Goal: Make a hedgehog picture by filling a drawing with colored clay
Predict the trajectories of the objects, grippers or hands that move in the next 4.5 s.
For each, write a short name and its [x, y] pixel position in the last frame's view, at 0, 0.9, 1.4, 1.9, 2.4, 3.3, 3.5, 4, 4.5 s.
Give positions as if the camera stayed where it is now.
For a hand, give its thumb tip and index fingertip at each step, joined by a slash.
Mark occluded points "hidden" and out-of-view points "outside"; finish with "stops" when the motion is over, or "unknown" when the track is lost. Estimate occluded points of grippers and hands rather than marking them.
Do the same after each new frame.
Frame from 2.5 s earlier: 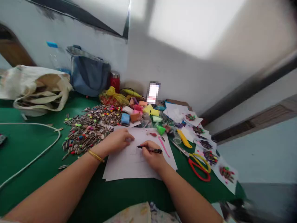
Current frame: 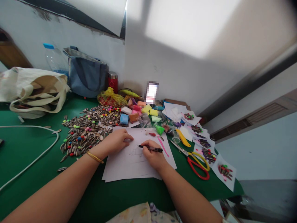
right hand: [145, 147]/[141, 146] [146, 146]/[142, 145] [146, 147]/[142, 146] [147, 145]/[143, 144] [147, 146]/[144, 146] [149, 146]/[145, 145] [149, 146]/[145, 145] [150, 144]/[147, 144] [147, 149]/[142, 149]

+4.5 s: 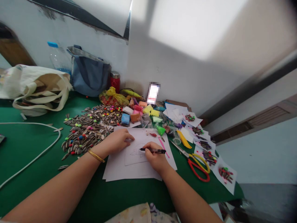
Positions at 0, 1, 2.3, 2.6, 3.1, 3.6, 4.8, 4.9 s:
black pen: [153, 151] [152, 151] [156, 148] [157, 147] [158, 147] [152, 152] [156, 149] [155, 149]
right hand: [147, 149]/[143, 149] [147, 149]/[143, 149] [151, 147]/[147, 147] [152, 147]/[148, 147] [153, 146]/[150, 146] [147, 151]/[143, 152] [150, 149]/[146, 149] [149, 149]/[146, 149]

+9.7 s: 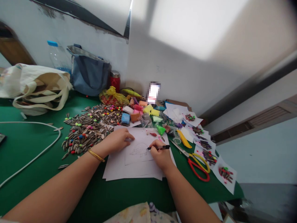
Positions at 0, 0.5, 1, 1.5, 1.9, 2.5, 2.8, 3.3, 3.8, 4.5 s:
black pen: [159, 147] [159, 147] [153, 152] [155, 151] [158, 149] [159, 148] [159, 148] [159, 147] [161, 146] [160, 144]
right hand: [153, 148]/[150, 149] [154, 148]/[151, 149] [148, 152]/[144, 153] [150, 151]/[146, 152] [152, 149]/[149, 151] [153, 148]/[150, 150] [154, 148]/[151, 150] [155, 148]/[152, 149] [156, 146]/[153, 148] [155, 141]/[152, 141]

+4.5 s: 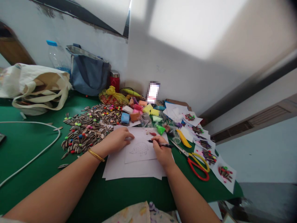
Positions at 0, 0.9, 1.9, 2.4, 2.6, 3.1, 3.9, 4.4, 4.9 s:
black pen: [160, 144] [162, 141] hidden hidden hidden [166, 147] stops
small bit of reddish clay: hidden hidden hidden [151, 133] [141, 138] [143, 140] [139, 141] [140, 140] [139, 142]
left hand: [129, 141]/[134, 138] [130, 143]/[133, 136] [130, 143]/[133, 137] [137, 137]/[135, 132] [141, 139]/[142, 137] [143, 138]/[141, 140] [138, 141]/[136, 145] [138, 141]/[140, 140] [139, 141]/[134, 142]
right hand: [154, 141]/[151, 140] [159, 141]/[157, 139] [161, 135]/[158, 135] [151, 134]/[151, 134] [141, 140]/[141, 140] [143, 141]/[142, 141] [140, 143]/[139, 145] [142, 141]/[141, 141] [139, 144]/[135, 140]

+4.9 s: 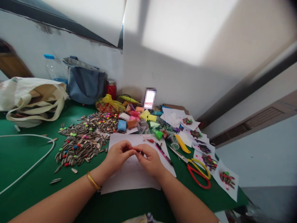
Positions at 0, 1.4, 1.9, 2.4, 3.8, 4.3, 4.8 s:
left hand: [136, 150]/[131, 151] [137, 150]/[136, 155] [138, 150]/[135, 155] [136, 152]/[135, 154] [136, 156]/[135, 150] stops
right hand: [135, 153]/[131, 150] [137, 150]/[138, 150] [137, 151]/[135, 151] [136, 152]/[136, 152] [142, 149]/[139, 148] [166, 144]/[164, 145] [124, 119]/[126, 115]

